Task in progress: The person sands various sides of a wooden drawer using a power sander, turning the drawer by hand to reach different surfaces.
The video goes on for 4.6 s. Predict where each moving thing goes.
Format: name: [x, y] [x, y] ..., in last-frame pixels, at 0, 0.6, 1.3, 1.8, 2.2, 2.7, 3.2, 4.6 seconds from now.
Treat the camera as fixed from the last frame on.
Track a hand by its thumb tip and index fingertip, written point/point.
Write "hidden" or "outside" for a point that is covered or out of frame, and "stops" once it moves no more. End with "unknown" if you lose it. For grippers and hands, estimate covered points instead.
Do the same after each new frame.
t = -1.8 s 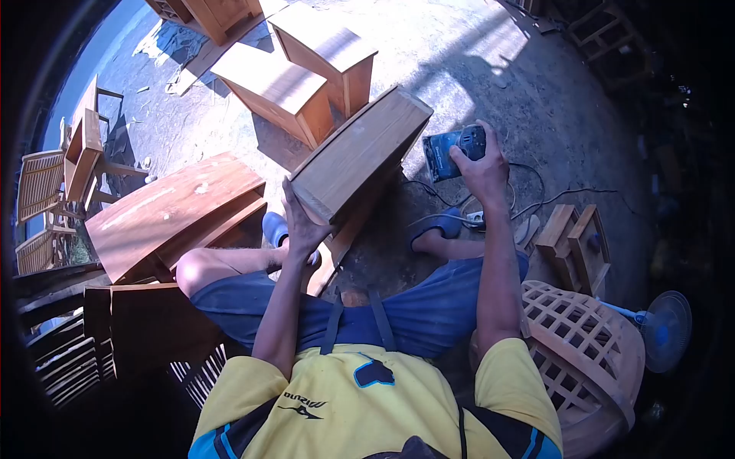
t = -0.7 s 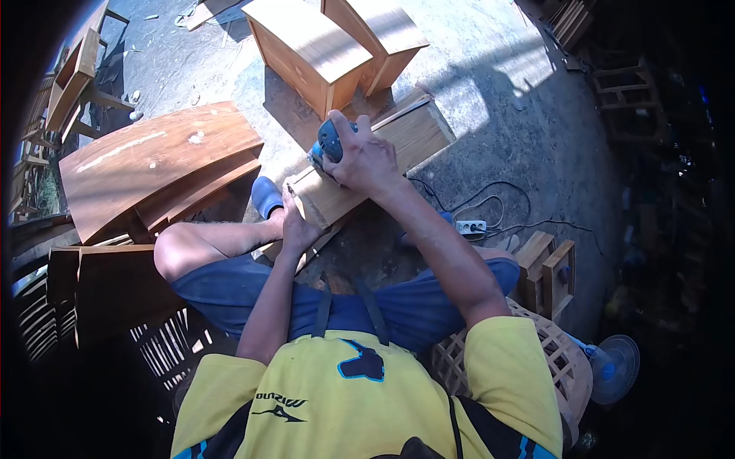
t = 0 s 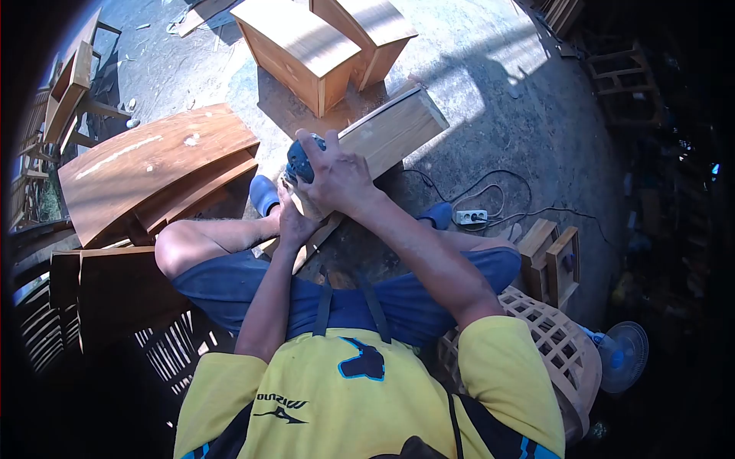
blue power sander: [302, 161] [391, 107] [293, 187] [404, 115] [325, 164] [432, 99] [402, 146] [306, 177]
light wooden drawer: [370, 145] [353, 165] [365, 152] [351, 163] [369, 150] [361, 153] [364, 155] [362, 149]
left hand: [330, 213]/[278, 181] [330, 216]/[280, 180] [336, 213]/[304, 176] [332, 221]/[280, 177] [322, 225]/[280, 171] [312, 196]/[291, 170] [310, 192]/[293, 169] [279, 172]/[294, 175]
right hand: [302, 183]/[304, 136] [387, 103]/[409, 70] [298, 198]/[302, 152] [404, 115]/[418, 80] [327, 174]/[337, 128] [431, 98]/[445, 67] [402, 155]/[412, 113] [307, 190]/[318, 141]

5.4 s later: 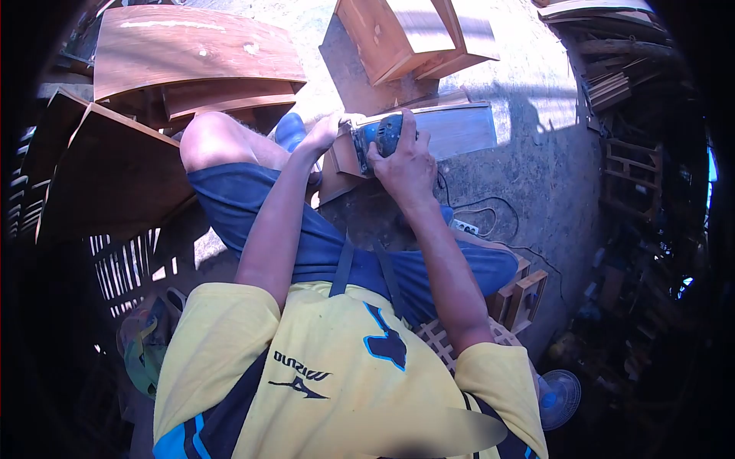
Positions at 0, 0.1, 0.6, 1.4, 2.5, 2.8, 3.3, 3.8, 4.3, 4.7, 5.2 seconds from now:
blue power sander: [377, 139] [380, 149] [388, 168] [494, 141] [488, 120] [447, 126] [502, 116] [504, 123] [494, 132] [460, 168] [442, 180]
left hand: [344, 113]/[361, 117] [345, 110]/[361, 117] [343, 110]/[352, 115] [357, 120]/[356, 121] [343, 110]/[346, 117] [343, 113]/[345, 117] [397, 116]/[375, 115] stops
right hand: [374, 149]/[407, 115] [375, 161]/[408, 126] [382, 179]/[412, 141] [491, 141]/[519, 126] [487, 122]/[511, 106] [437, 139]/[463, 108] [498, 122]/[518, 99] [501, 128]/[522, 107] [494, 136]/[517, 117] [445, 186]/[477, 161] [428, 193]/[466, 180]

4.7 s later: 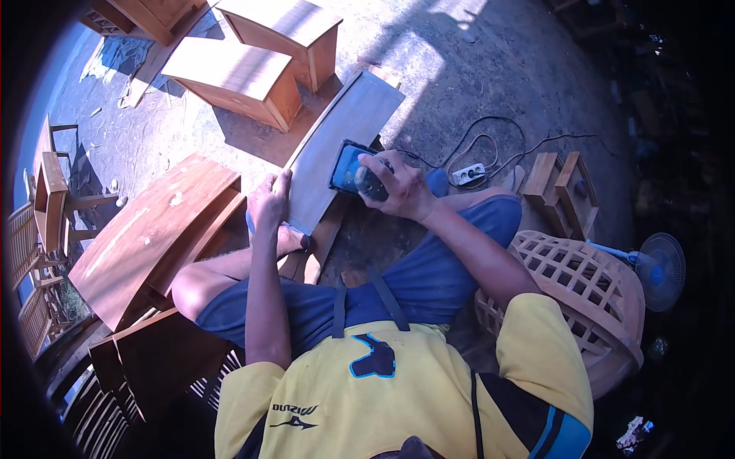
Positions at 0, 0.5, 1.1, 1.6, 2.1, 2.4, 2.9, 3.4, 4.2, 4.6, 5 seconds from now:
blue power sander: [359, 171] [357, 193] [414, 111] [302, 181] [275, 224] [267, 225] [261, 203] [342, 87] [296, 124] [315, 101] [284, 154]
light wooden drawer: [335, 147] [332, 152] [330, 155] [328, 154] [335, 149] [329, 156] [334, 149] [328, 160] [328, 160] [328, 157] [333, 149]
left hand: [288, 173]/[278, 183] [289, 171]/[281, 182] [289, 172]/[283, 182] [261, 176]/[279, 183] [269, 190]/[274, 185] [257, 193]/[273, 192] [270, 195]/[267, 190] stops
right hand: [367, 193]/[363, 154] [358, 211]/[374, 176] [410, 109]/[437, 79] [308, 193]/[298, 143] [281, 231]/[267, 187] [268, 233]/[258, 188] [267, 211]/[256, 167] [336, 87]/[349, 49] [287, 129]/[286, 91] [305, 105]/[309, 69] [288, 168]/[278, 122]

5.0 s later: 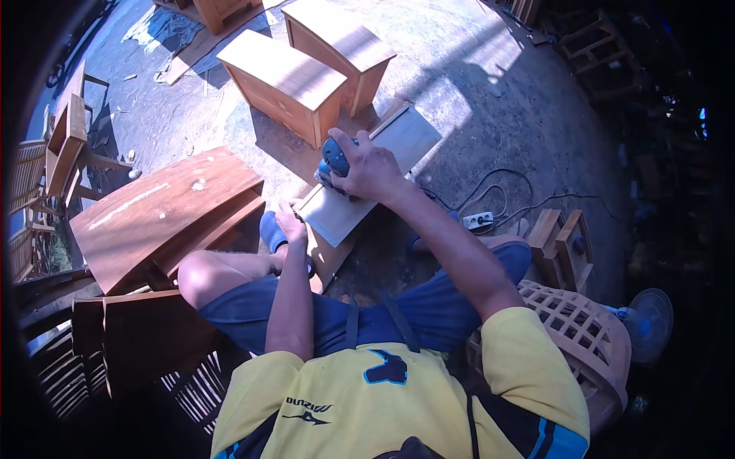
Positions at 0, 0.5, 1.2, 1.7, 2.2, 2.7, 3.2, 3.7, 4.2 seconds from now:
blue power sander: [335, 163] [417, 115] [374, 156] [434, 109] [437, 122] [395, 192] [361, 192] [408, 144] [329, 214]
left hand: [296, 203]/[293, 201] [292, 203]/[290, 203] [294, 200]/[290, 203] [272, 176]/[286, 183] [336, 172]/[321, 180] [337, 172]/[323, 178] [307, 160]/[316, 174] [292, 204]/[299, 199] [289, 198]/[300, 201]
right hand: [335, 177]/[336, 132] [416, 116]/[425, 83] [371, 171]/[375, 127] [430, 111]/[444, 81] [439, 122]/[454, 91] [390, 212]/[396, 167] [358, 212]/[366, 167] [404, 144]/[425, 111] [330, 229]/[329, 183]

